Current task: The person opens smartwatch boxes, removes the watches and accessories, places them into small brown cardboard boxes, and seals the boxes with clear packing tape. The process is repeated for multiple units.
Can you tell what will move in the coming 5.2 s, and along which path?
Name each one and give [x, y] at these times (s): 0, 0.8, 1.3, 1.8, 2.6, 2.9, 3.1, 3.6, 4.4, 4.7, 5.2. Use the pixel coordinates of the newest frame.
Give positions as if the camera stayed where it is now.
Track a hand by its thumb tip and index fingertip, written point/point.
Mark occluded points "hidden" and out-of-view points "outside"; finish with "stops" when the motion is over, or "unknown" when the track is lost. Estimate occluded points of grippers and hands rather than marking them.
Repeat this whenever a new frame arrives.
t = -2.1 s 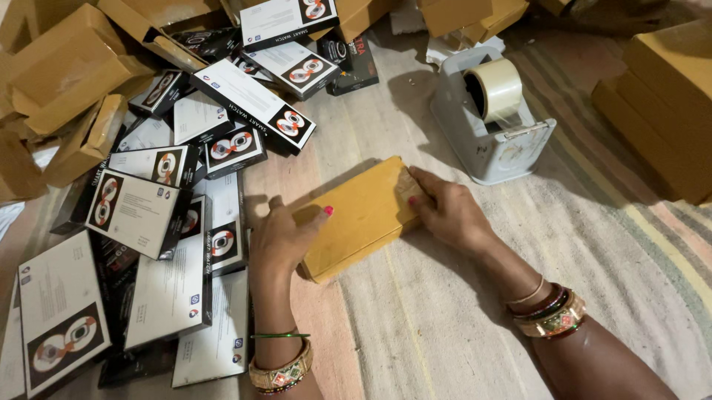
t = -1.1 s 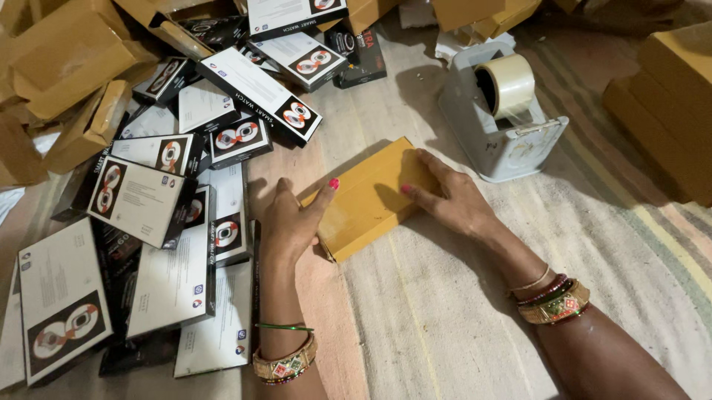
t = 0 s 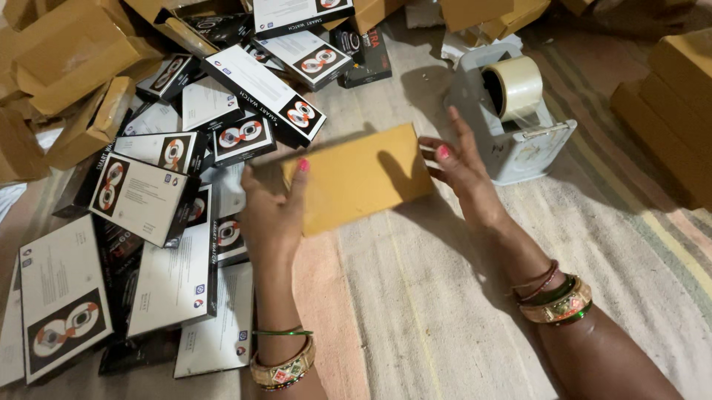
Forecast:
sealed brown cardboard box: [358, 178] [379, 230] [375, 228] [395, 225] hidden hidden hidden hidden hidden hidden hidden
black ULTRA smartwatch box lid: [258, 104] [258, 104] [258, 104] [258, 104] [258, 104] [258, 104] [258, 104] [278, 94] [380, 113] [360, 154] [361, 147]
white smartwatch box tray: [264, 91] [264, 91] [264, 91] [264, 91] [264, 91] [264, 91] [264, 91] [283, 89] [373, 136] [356, 166] [360, 164]
left hand: [305, 167]/[248, 171] [385, 188]/[367, 195] [389, 179]/[365, 181] [366, 172]/[355, 179] [317, 157]/[308, 152] [302, 156]/[302, 157] [319, 152]/[306, 143] [315, 131]/[304, 122] [404, 198]/[408, 191] [347, 162]/[355, 160] [356, 164]/[360, 157]
right hand: [440, 148]/[451, 110] [370, 251]/[362, 204] [396, 211]/[414, 157] [417, 192]/[417, 183] [469, 102]/[471, 99] [434, 113]/[430, 108] [397, 182]/[398, 166] [397, 182]/[396, 156] [413, 143]/[392, 114] [379, 204]/[382, 135] [377, 185]/[379, 141]

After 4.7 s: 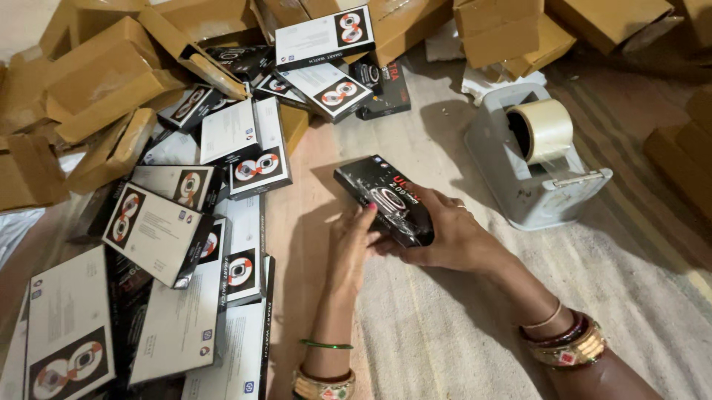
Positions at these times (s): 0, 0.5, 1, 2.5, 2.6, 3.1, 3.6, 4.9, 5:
black ULTRA smartwatch box lid: [386, 200] [386, 193] [396, 189] [463, 167] stops
white smartwatch box tray: [380, 211] [385, 209] [391, 208] [388, 201] [364, 198] [336, 218] [354, 220] [339, 219] [352, 222]
long black ribbed watch strap: hidden hidden hidden [433, 225] [433, 225] [421, 211] [388, 181] [329, 224] [339, 225]
black watch strap with buckle: hidden hidden hidden hidden [413, 239] [413, 239] hidden [438, 186] [437, 183]
left hand: [370, 204]/[378, 200] [380, 206]/[382, 197] [379, 207]/[388, 199] [420, 218]/[355, 184] [387, 208]/[342, 177] [320, 198]/[323, 178] [290, 202]/[322, 171] [275, 193]/[310, 165] [288, 189]/[328, 170]
right hand: [403, 252]/[409, 179] [402, 233]/[405, 185] [408, 220]/[406, 180] [434, 195]/[454, 149] [438, 196]/[453, 159] [432, 235]/[433, 216] [412, 219]/[404, 194] [433, 193]/[432, 182] [436, 191]/[434, 177]

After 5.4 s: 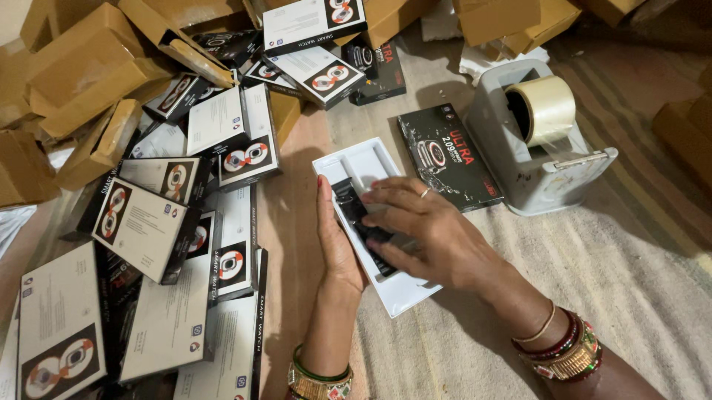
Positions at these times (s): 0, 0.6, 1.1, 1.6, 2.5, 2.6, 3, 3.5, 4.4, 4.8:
white smartwatch box tray: [373, 226] [305, 212] [298, 213] [327, 216] [309, 212] [311, 212] [311, 212] [319, 210] [337, 215] [336, 214]
long black ribbed watch strap: [365, 231] [297, 227] [291, 224] [318, 228] [302, 226] [303, 226] [305, 225] [314, 223] [328, 226] [326, 227]
black watch strap with buckle: [356, 211] [284, 212] [278, 211] [308, 213] [287, 214] [290, 214] [291, 215] [300, 212] [317, 212] [316, 213]
white charging cable: [378, 193] [378, 193] [382, 200] [390, 167] [313, 188] [315, 187] [316, 188] [327, 187] [343, 191] [341, 192]
smartwatch body: [392, 259] [392, 259] [392, 259] [392, 259] [391, 256] [389, 256] [419, 181] [497, 182] [420, 203] [405, 216]
left hand: [316, 181]/[362, 171] [224, 198]/[264, 162] [224, 199]/[249, 164] [259, 194]/[288, 169] [237, 201]/[271, 159] [240, 200]/[277, 158] [243, 201]/[279, 159] [249, 194]/[288, 157] [273, 188]/[319, 162] [271, 191]/[315, 161]
right hand: [378, 245]/[368, 217] [413, 206]/[410, 191] [387, 240]/[386, 230] [409, 195]/[409, 188] [388, 278]/[380, 242] [389, 279]/[387, 253] [424, 184]/[414, 161] [541, 120]/[468, 129] [416, 207]/[411, 183] [409, 201]/[415, 182]

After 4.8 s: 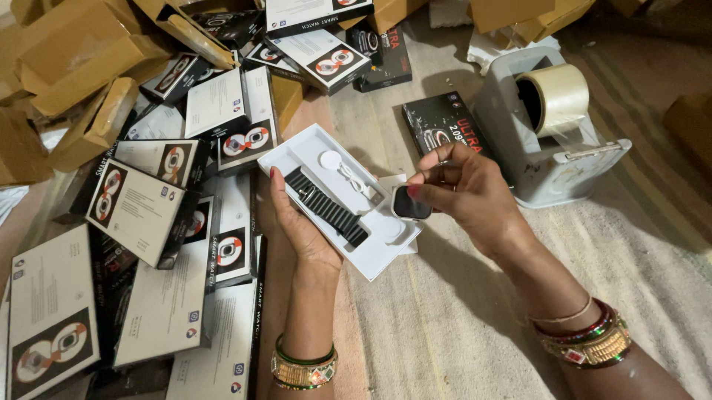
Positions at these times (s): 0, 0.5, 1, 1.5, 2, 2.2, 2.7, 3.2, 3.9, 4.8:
black ULTRA smartwatch box lid: [448, 131] [448, 131] [448, 131] [448, 131] [448, 131] [448, 131] [448, 131] [442, 140] [336, 191] [342, 189]
white smartwatch box tray: [339, 200] [326, 197] [318, 195] [297, 194] [291, 193] [296, 194] [338, 201] [348, 200] hidden [323, 220]
long black ribbed watch strap: [332, 211] [327, 209] [316, 208] [298, 208] [289, 208] [293, 207] [337, 210] [327, 205] hidden hidden
black watch strap with buckle: [319, 198] [313, 198] [300, 199] [282, 200] [273, 201] [279, 199] [322, 199] [312, 194] hidden hidden
white charging cable: [348, 174] [337, 169] [326, 169] [306, 168] [295, 168] [300, 169] [348, 173] [371, 186] hidden hidden
smartwatch body: [412, 202] [386, 209] [377, 208] [361, 203] [350, 200] [355, 204] [398, 219] [400, 218] hidden hidden
white paper leaflet: [394, 187] [394, 187] [394, 187] [394, 187] [394, 212] [394, 194] [377, 157] [342, 197] hidden hidden
left hand: [272, 173]/[318, 144] [264, 182]/[296, 149] [251, 185]/[292, 143] [225, 190]/[265, 146] [214, 188]/[255, 139] [222, 188]/[256, 146] [275, 180]/[307, 148] [275, 179]/[306, 150] [270, 191]/[307, 153] [275, 185]/[314, 146]
right hand: [415, 188]/[422, 168] [393, 199]/[404, 192] [402, 196]/[404, 192] [410, 212]/[383, 203] [387, 252]/[397, 198] [408, 215]/[418, 214] [412, 190]/[407, 172] [423, 172]/[448, 146] [396, 268]/[381, 177] [377, 264]/[368, 183]

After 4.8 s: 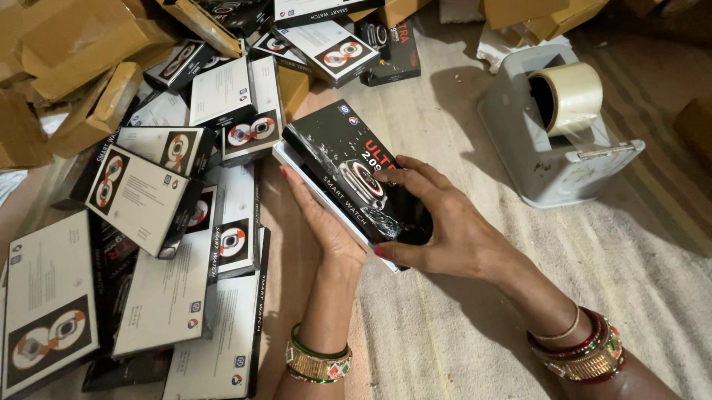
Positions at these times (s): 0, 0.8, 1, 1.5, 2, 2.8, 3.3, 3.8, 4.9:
black ULTRA smartwatch box lid: [358, 178] [456, 144] [468, 150] [468, 150] [468, 150] [388, 166] [355, 202] [404, 197] [466, 144]
white smartwatch box tray: [328, 211] [351, 189] [350, 194] [358, 205] [364, 210] [351, 201] [343, 216] hidden hidden
long black ribbed watch strap: hidden [342, 199] [346, 199] [351, 210] [365, 215] [347, 205] hidden hidden hidden
black watch strap with buckle: hidden [331, 183] [336, 183] [340, 195] [354, 199] [334, 194] hidden hidden hidden
white charging cable: hidden [362, 169] [361, 176] [365, 186] [373, 169] hidden hidden hidden hidden
white paper leaflet: hidden [441, 212] [431, 209] [426, 181] [378, 192] [364, 185] hidden hidden hidden
open brown cardboard box: [526, 11] [526, 11] [526, 11] [526, 11] [526, 11] [526, 11] [526, 11] [526, 11] outside
left hand: [282, 173]/[321, 136] [282, 168]/[336, 137] [289, 165]/[340, 145] [293, 162]/[342, 148] [308, 170]/[377, 153] [285, 169]/[321, 146] [293, 167]/[331, 145] [366, 160]/[363, 173] [345, 47]/[403, 40]
right hand: [384, 257]/[378, 175] [442, 179]/[462, 140] [421, 257]/[424, 197] [437, 186]/[445, 179] [378, 226]/[379, 202] [407, 227]/[411, 150] [371, 273]/[368, 180] [416, 200]/[417, 199] [459, 142]/[469, 139]

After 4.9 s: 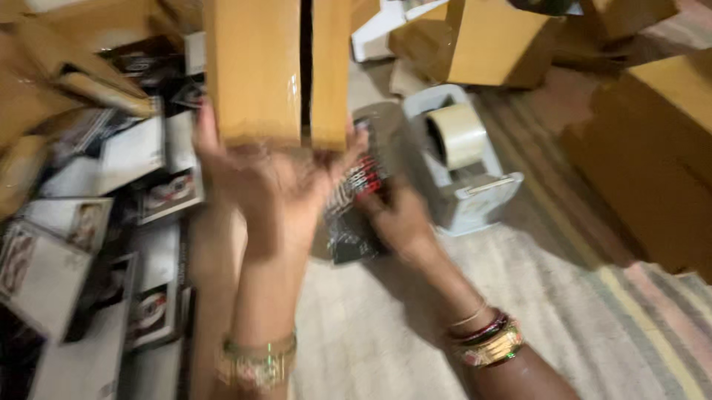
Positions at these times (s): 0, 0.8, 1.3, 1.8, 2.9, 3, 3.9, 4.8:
black ULTRA smartwatch box lid: [358, 200] [423, 147] [439, 151] [453, 141] [348, 182] [338, 189] [326, 222] [374, 165]
open brown cardboard box: [278, 72] [282, 329] [258, 354] [281, 307] [229, 306] [222, 310] [213, 320] [197, 254]
left hand: [217, 134]/[289, 111] [303, 265]/[269, 220] [260, 273]/[269, 232] [393, 340]/[317, 261] [308, 285]/[289, 228] [302, 278]/[296, 237] [268, 237]/[275, 213] [298, 244]/[231, 197]
right hand: [361, 194]/[375, 186] [428, 173]/[444, 140] [406, 182]/[409, 150] [414, 178]/[423, 147] [360, 208]/[366, 186] [349, 215]/[357, 197] [378, 206]/[418, 156] [429, 189]/[476, 156]

